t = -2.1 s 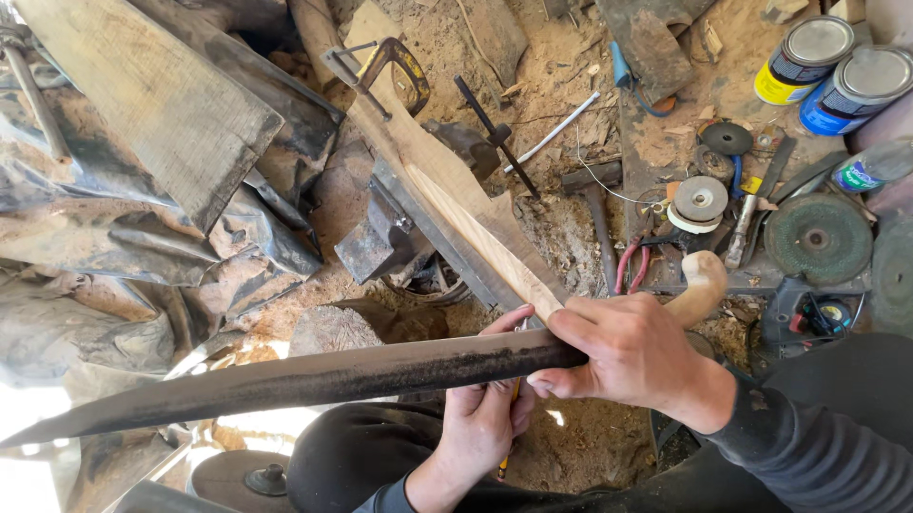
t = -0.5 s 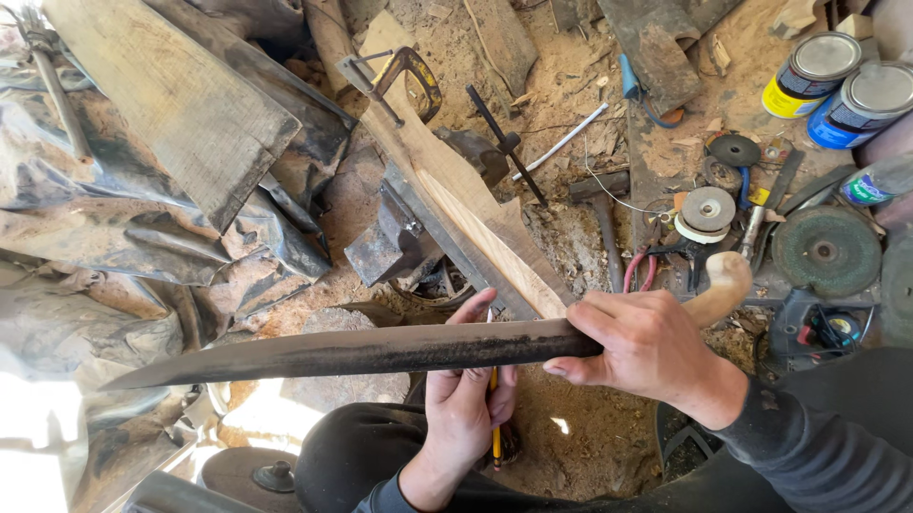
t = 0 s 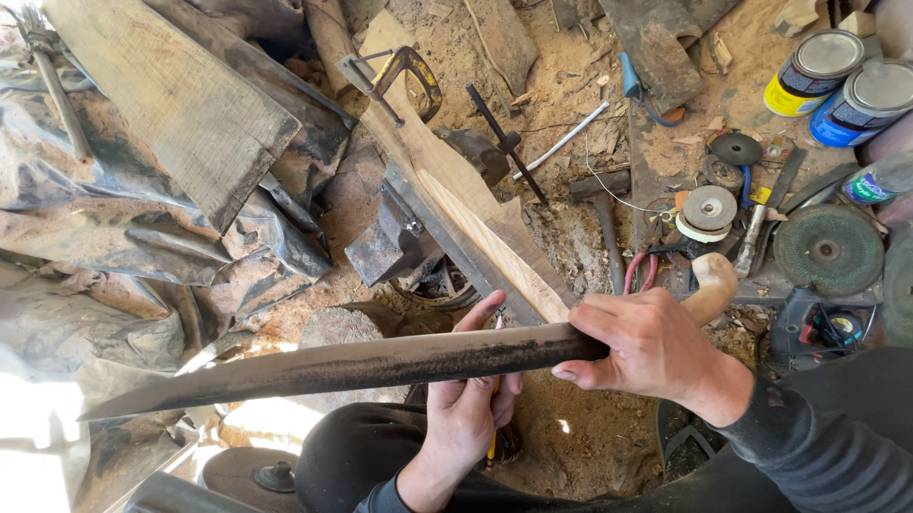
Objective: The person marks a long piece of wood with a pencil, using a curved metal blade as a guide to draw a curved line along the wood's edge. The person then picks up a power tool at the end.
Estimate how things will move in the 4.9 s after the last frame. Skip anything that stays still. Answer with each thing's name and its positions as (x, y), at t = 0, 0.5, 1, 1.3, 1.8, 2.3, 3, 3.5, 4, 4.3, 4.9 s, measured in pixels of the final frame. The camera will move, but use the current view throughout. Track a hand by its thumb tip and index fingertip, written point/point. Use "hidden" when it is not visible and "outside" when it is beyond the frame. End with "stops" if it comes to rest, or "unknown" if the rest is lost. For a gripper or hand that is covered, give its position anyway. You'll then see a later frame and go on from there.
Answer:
long machete with wooden handle: (414, 359) (489, 270) (412, 367) (440, 319) (419, 367) (455, 342) (394, 378) (406, 359) (403, 366) (401, 365) (442, 245)
yellow pencil: (495, 390) (492, 401) (502, 396) (499, 405) (504, 401) (499, 409) (506, 405) stops
left hand: (492, 353)/(491, 300) (491, 349)/(493, 294) (504, 357)/(505, 307) (504, 361)/(497, 303) (507, 361)/(511, 315) (508, 365)/(510, 312) (510, 362)/(518, 315) (513, 357)/(525, 321) (505, 360)/(520, 319) (508, 359)/(523, 320) (506, 356)/(512, 307)
right hand: (557, 375)/(591, 333) (586, 311)/(613, 295) (549, 383)/(584, 338) (573, 339)/(602, 318) (550, 390)/(579, 339) (575, 346)/(604, 321) (548, 392)/(580, 342) (567, 375)/(599, 342) (545, 383)/(582, 337) (545, 381)/(582, 336) (593, 319)/(614, 305)

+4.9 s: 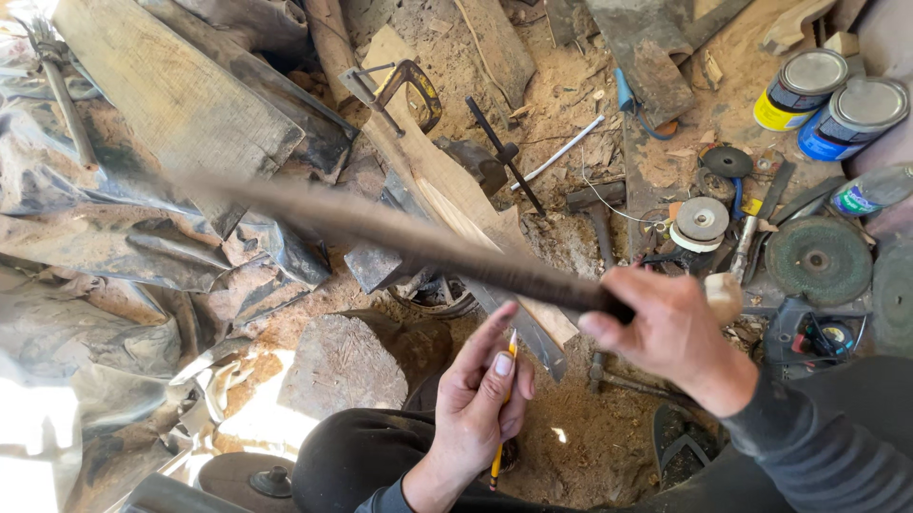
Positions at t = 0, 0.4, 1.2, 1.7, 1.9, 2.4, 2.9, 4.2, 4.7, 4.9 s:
long machete with wooden handle: (442, 251) (393, 369) (378, 379) (397, 327) (598, 126) (776, 180) (776, 213) stops
yellow pencil: (504, 408) (504, 410) (504, 407) (498, 413) (487, 398) (509, 384) (562, 335) (565, 256) stops
left hand: (503, 361)/(509, 314) (509, 369)/(519, 327) (508, 373)/(514, 331) (494, 348)/(502, 317) (475, 330)/(490, 311) (466, 309)/(490, 320) (491, 287)/(511, 299) (483, 279)/(474, 279) (486, 280)/(470, 279) (488, 279)/(478, 277)
right hand: (587, 325)/(609, 312) (547, 385)/(581, 345) (553, 389)/(583, 354) (570, 347)/(598, 325) (652, 211)/(676, 219) (776, 218)/(842, 221) (583, 251)/(566, 242) (536, 284)/(543, 278) stops

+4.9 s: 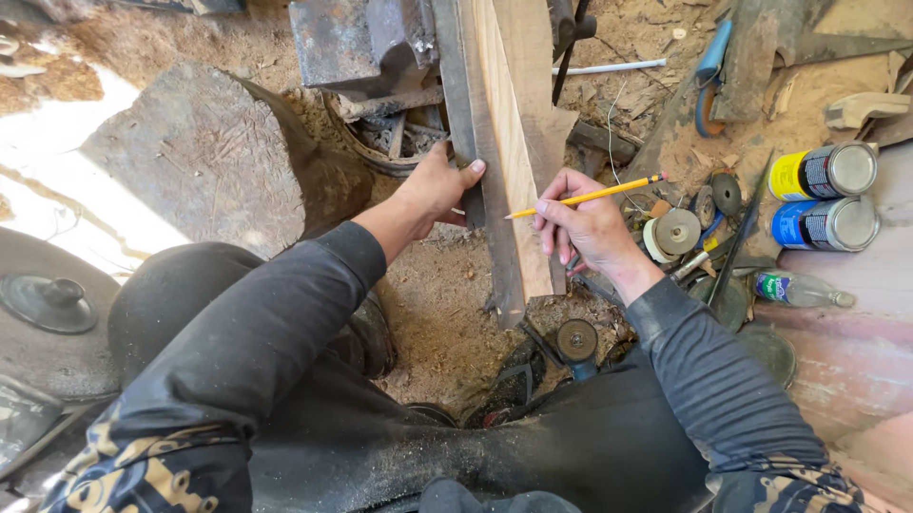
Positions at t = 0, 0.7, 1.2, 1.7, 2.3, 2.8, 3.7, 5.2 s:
yellow pencil: (585, 197) (585, 198) (582, 205) (580, 216) (576, 221) (577, 214) (619, 185) (572, 188)
left hand: (483, 163)/(464, 149) (483, 161)/(461, 137) (481, 160)/(456, 135) (479, 159)/(457, 138) (477, 159)/(455, 138) (476, 159)/(450, 135) (483, 137)/(439, 95) (470, 159)/(473, 172)
right hand: (541, 205)/(550, 207) (538, 211)/(549, 213) (534, 222)/(546, 224) (532, 233)/(542, 235) (531, 245)/(540, 246) (529, 234)/(540, 235) (568, 180)/(569, 173) (510, 225)/(513, 216)

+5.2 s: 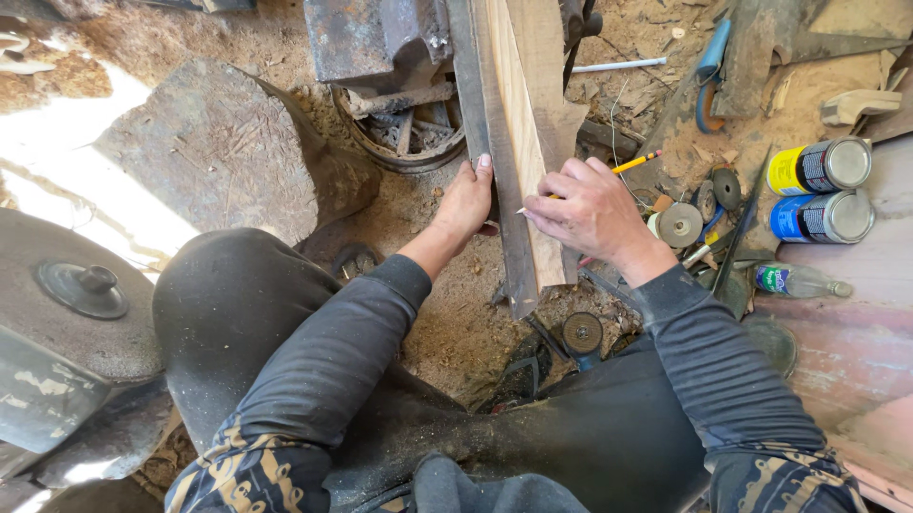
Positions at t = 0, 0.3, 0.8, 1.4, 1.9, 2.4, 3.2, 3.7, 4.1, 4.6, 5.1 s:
yellow pencil: (591, 181) (590, 177) (588, 175) (586, 161) (582, 145) (580, 144) (575, 106) (570, 83) (572, 67) (574, 62) (559, 32)
right hand: (529, 218)/(532, 209) (529, 215)/(532, 206) (527, 213)/(532, 205) (524, 200)/(528, 193) (520, 182)/(526, 177) (521, 182)/(526, 177) (515, 145)/(519, 139) (509, 123)/(514, 117) (506, 106)/(513, 102) (504, 104)/(512, 100) (497, 75)/(504, 71)

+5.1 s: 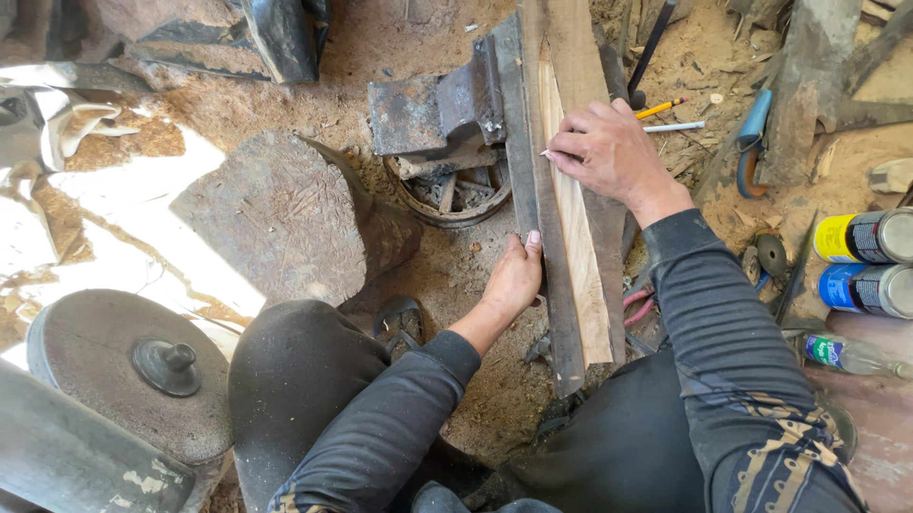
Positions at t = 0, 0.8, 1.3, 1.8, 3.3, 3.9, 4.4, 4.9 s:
yellow pencil: (613, 125) (611, 81) (608, 56) (604, 41) outside (667, 3) (609, 20) (602, 18)
left hand: (537, 231)/(527, 249) (536, 231)/(523, 247) (535, 231)/(518, 244) (533, 231)/(514, 242) (531, 229)/(506, 235) (531, 210)/(507, 222) stops
right hand: (552, 160)/(558, 156) (545, 112)/(554, 112) (540, 84)/(548, 81) (539, 58)/(546, 58) outside (621, 10)/outside (571, 12)/(579, 15) (569, 5)/(578, 12)

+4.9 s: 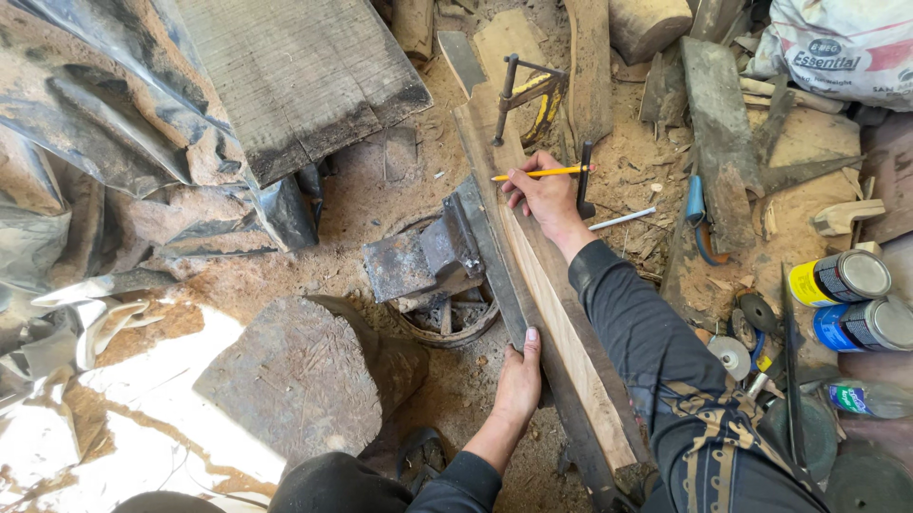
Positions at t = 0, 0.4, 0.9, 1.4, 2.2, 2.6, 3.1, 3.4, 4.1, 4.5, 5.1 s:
yellow pencil: (542, 172) (555, 172) (550, 172) (553, 172) (553, 170) (550, 170) (547, 172) (549, 169) (560, 168) (559, 170) (547, 171)
right hand: (515, 168)/(523, 171) (539, 161)/(539, 162) (529, 165)/(532, 169) (537, 158)/(541, 162) (537, 157)/(540, 162) (531, 163)/(536, 167) (527, 168)/(531, 173) (533, 161)/(537, 166) (545, 154)/(548, 157) (539, 157)/(543, 163) (528, 163)/(532, 168)

